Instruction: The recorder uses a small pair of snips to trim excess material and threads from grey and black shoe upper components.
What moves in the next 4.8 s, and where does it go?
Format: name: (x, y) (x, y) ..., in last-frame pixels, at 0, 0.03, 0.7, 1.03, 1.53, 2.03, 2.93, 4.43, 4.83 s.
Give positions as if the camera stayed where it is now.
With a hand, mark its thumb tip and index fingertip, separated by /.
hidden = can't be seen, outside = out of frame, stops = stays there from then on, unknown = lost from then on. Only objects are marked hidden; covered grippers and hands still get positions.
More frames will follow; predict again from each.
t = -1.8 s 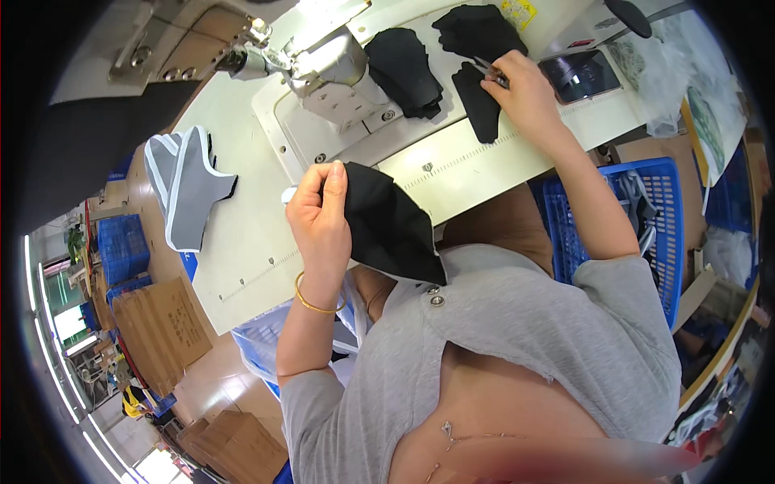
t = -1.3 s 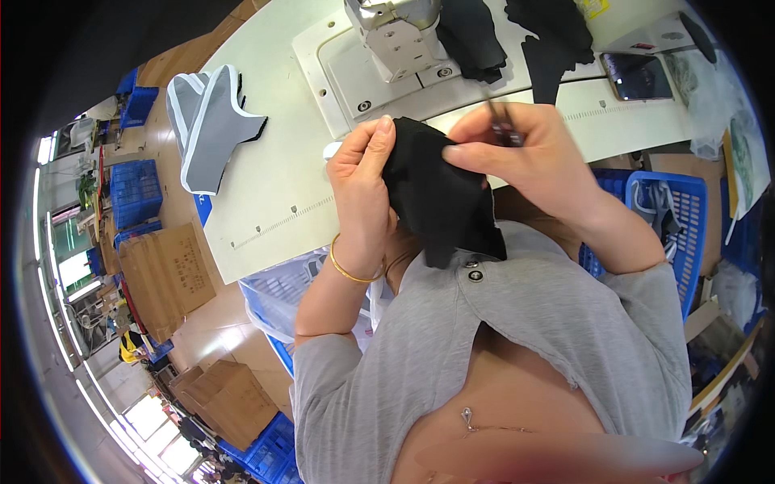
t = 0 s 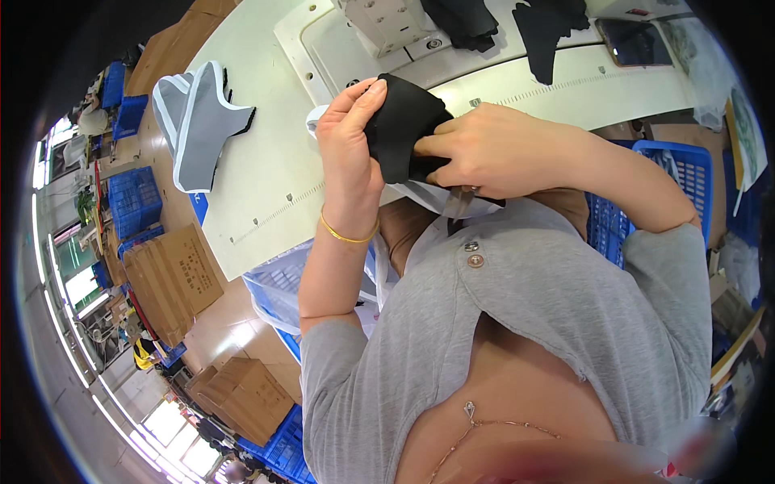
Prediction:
small metal thread snips: (458, 203) (455, 201) (537, 127) (556, 63) (459, 113) (448, 85) outside (457, 27) (443, 27)
grey shoe upper with white trim and black lining: (414, 151) (415, 150) (416, 158) (420, 163) (413, 167) (387, 143) (349, 105) (379, 95) (361, 97)
black fabric piece with dashed marks: (397, 127) (398, 126) (389, 133) (399, 139) (389, 145) (363, 94) (323, 28) outside outside
black fabric piece with dashed marks: hidden hidden (448, 126) (548, 2) (543, 13) stops
left hand: (375, 86)/(379, 78) (377, 86)/(381, 77) (359, 94)/(362, 84) (370, 101)/(370, 90) (358, 103)/(356, 93) (339, 52)/(338, 51) outside (356, 30)/(361, 9) (341, 35)/(348, 12)
right hand: (463, 179)/(459, 170) (462, 179)/(459, 171) (506, 127)/(488, 121) (514, 63)/(518, 58) (428, 122)/(437, 109) (413, 89)/(411, 80) outside/(410, 26) (429, 40)/(420, 45) (414, 40)/(405, 37)

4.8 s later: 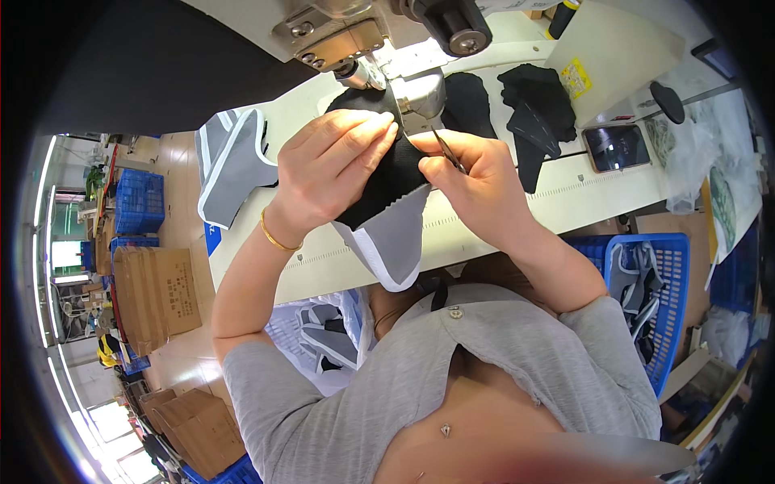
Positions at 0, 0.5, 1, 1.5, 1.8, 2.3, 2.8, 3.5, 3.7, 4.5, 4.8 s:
small metal thread snips: (449, 152) (447, 115) (444, 99) (446, 100) (437, 118) (495, 167) (475, 181) (479, 87) (499, 89) (461, 143) (443, 168)
grey shoe upper with white trim and black lining: (383, 197) (382, 181) (384, 158) (371, 151) (365, 153) (384, 226) (398, 218) (402, 219) (401, 219) (393, 235) (392, 238)
black fabric piece with dashed marks: (366, 104) (350, 92) (337, 86) (325, 96) (323, 98) (441, 186) (457, 210) (455, 244) (453, 241) (445, 251) (458, 249)
black fabric lining piece: (466, 103) (466, 103) (466, 103) (466, 103) (466, 103) (466, 103) (466, 103) (471, 123) (460, 119) (401, 232) (392, 236)
left hand: (377, 144)/(386, 130) (368, 135)/(385, 109) (357, 125)/(372, 96) (319, 98)/(293, 67) (335, 103)/(328, 82) (357, 202)/(367, 183) (387, 229)/(395, 223) (392, 203)/(384, 208) (387, 206)/(380, 207) (389, 210)/(388, 204) (375, 209)/(389, 207)
right hand: (427, 162)/(421, 155) (426, 127)/(428, 138) (420, 110)/(439, 122) (421, 111)/(439, 120) (405, 129)/(418, 113) (460, 161)/(468, 131) (443, 180)/(453, 180) (469, 98)/(471, 83) (479, 92)/(484, 81) (418, 239)/(406, 221) (415, 200)/(415, 196)

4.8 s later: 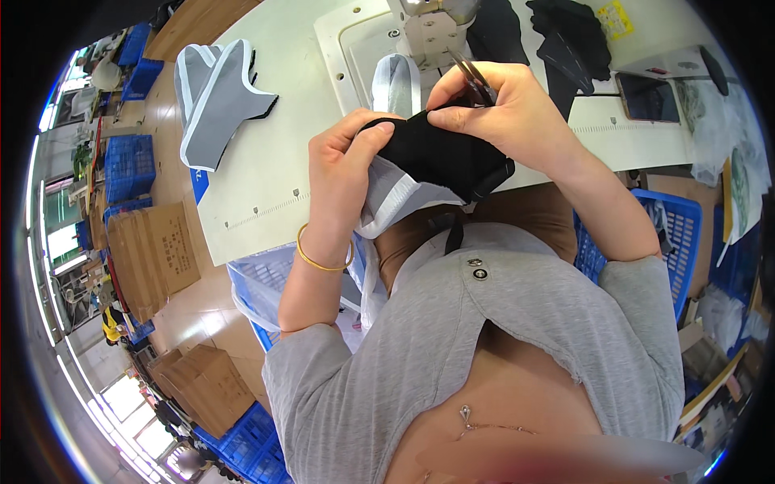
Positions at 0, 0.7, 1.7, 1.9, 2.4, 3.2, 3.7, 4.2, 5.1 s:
small metal thread snips: (476, 82) (501, 92) (503, 73) (488, 80) (506, 25) (493, 21) (491, 25) (485, 19) (469, 13)
grey shoe upper with white trim and black lining: (409, 163) (412, 153) (396, 136) (350, 110) (358, 38) (339, 31) (306, 12) outside outside
black fabric piece with dashed marks: (490, 179) (488, 170) (469, 166) (412, 161) (414, 101) (360, 88) hidden hidden hidden
black fabric lining piece: (436, 148) (446, 133) (435, 122) (391, 94) (414, 2) (365, 4) outside outside hidden
left hand: (388, 128)/(405, 127) (396, 129)/(394, 125) (384, 124)/(384, 111) (364, 71)/(361, 65) outside outside (416, 54)/(419, 20) (402, 42)/(412, 13) (383, 17)/outside
right hand: (440, 117)/(440, 113) (458, 111)/(465, 105) (458, 95)/(457, 87) (442, 98)/(437, 94) (445, 30)/(437, 33) (433, 34)/(431, 42) (435, 25)/(421, 31) (432, 22)/(409, 21) (425, 26)/(389, 8)

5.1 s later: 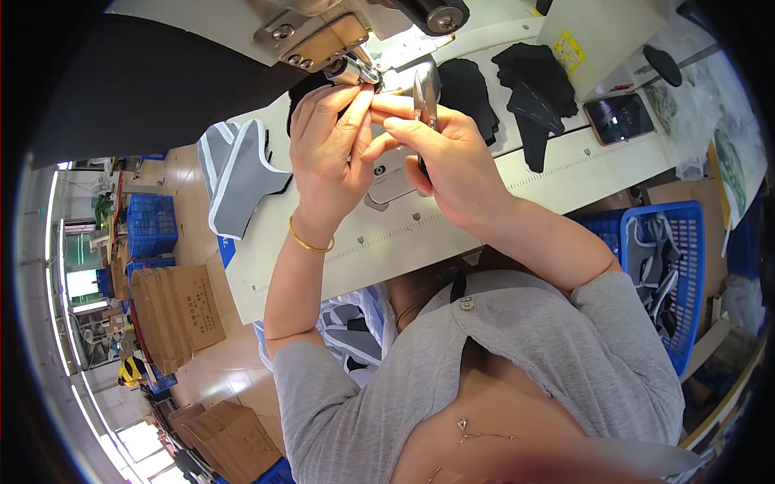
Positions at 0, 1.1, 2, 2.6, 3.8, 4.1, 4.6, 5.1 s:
small metal thread snips: (425, 102) (382, 138) (437, 141) (457, 167) (473, 218) (456, 210) (463, 192) (460, 106)
grey shoe upper with white trim and black lining: (305, 92) (334, 143) (430, 252) (419, 243) (435, 244) (422, 245) (417, 235) (395, 202)
black fabric piece with dashed marks: hidden hidden (463, 210) (411, 181) (417, 208) (412, 207) (405, 196) (378, 145)
left hand: (364, 113)/(370, 90) (312, 111)/(303, 107) (419, 223)/(410, 218) (396, 205)/(397, 197) (395, 216)/(388, 212) (394, 213)/(387, 207) (381, 191)/(378, 186) (371, 102)/(373, 92)
right hand: (393, 122)/(365, 109) (391, 153)/(382, 126) (423, 170)/(415, 160) (427, 204)/(435, 200) (449, 216)/(428, 208) (424, 216)/(422, 203) (426, 207)/(429, 192) (408, 127)/(418, 136)

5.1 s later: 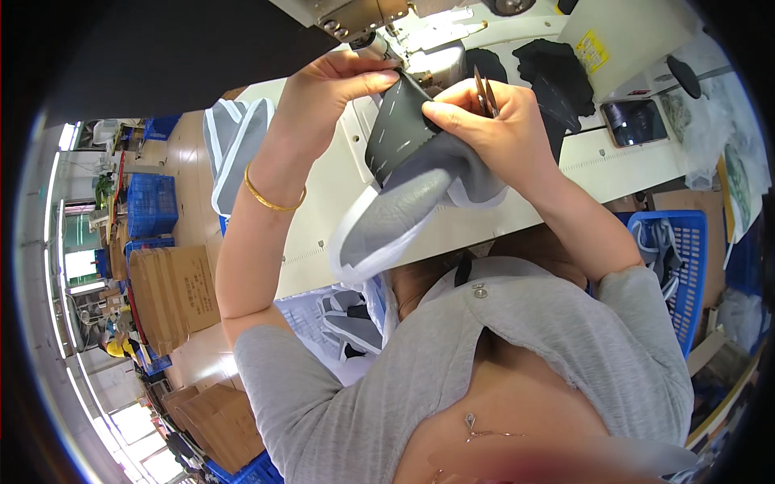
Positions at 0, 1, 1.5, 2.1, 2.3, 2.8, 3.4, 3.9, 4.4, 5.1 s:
small metal thread snips: (486, 94) (480, 83) (488, 92) (473, 73) (476, 73) (495, 92) (493, 93) (475, 157) (459, 205) (484, 176)
grey shoe upper with white trim and black lining: (412, 188) (396, 165) (390, 160) (379, 135) (378, 131) (383, 121) (384, 119) (360, 157) (413, 240) (432, 238)
black fabric piece with dashed marks: (397, 127) (393, 106) (389, 99) (360, 86) (365, 78) hidden hidden hidden (428, 225) hidden
left hand: (392, 83)/(395, 73) (395, 94)/(374, 114) (379, 89)/(365, 108) (360, 61)/(349, 69) (356, 57)/(347, 63) (340, 176)/(321, 120) (396, 157)/(366, 140) (332, 165)/(314, 139) (391, 183)/(375, 161) (439, 203)/(440, 203)
right hand: (431, 111)/(439, 121) (426, 97)/(434, 110) (433, 103)/(433, 114) (423, 87)/(432, 102) (426, 88)/(435, 102) (443, 103)/(444, 118) (441, 105)/(441, 117) (416, 200)/(404, 127) (442, 223)/(454, 219) (453, 203)/(465, 204)

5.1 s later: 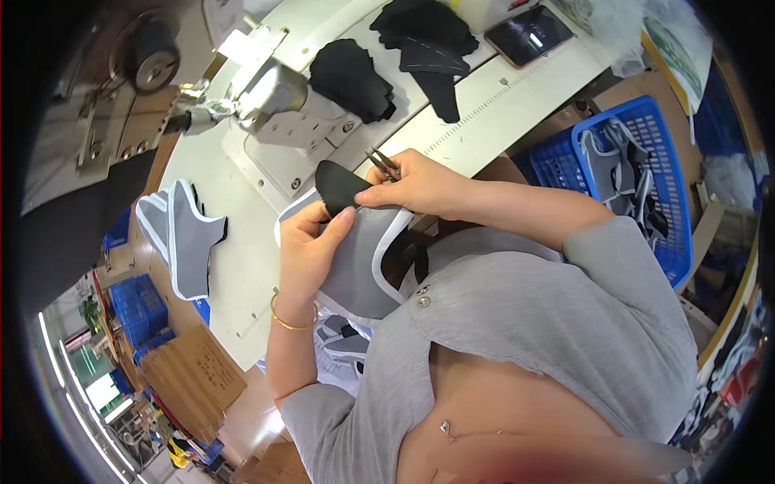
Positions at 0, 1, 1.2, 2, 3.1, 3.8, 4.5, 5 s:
small metal thread snips: (384, 165) (396, 188) (400, 203) (394, 196) (322, 87) (310, 105) (283, 114) (284, 116)
grey shoe upper with white trim and black lining: (357, 248) (345, 270) (347, 270) (333, 252) (221, 174) (171, 186) (185, 147) (187, 145)
black fabric lining piece: (340, 186) (371, 243) (373, 243) (348, 222) (249, 144) (200, 165) hidden hidden
left hand: (350, 212)/(353, 211) (356, 228)/(350, 223) (359, 233)/(348, 227) (327, 225)/(314, 214) (200, 120)/(204, 104) (278, 168)/(256, 138) (249, 152)/(239, 126) (257, 155)/(243, 126)
right hand: (362, 206)/(377, 200) (378, 216)/(381, 202) (391, 214)/(385, 202) (383, 200)/(369, 195) (278, 117)/(280, 128) (270, 134)/(269, 149) (255, 144)/(254, 159) (258, 145)/(246, 157)

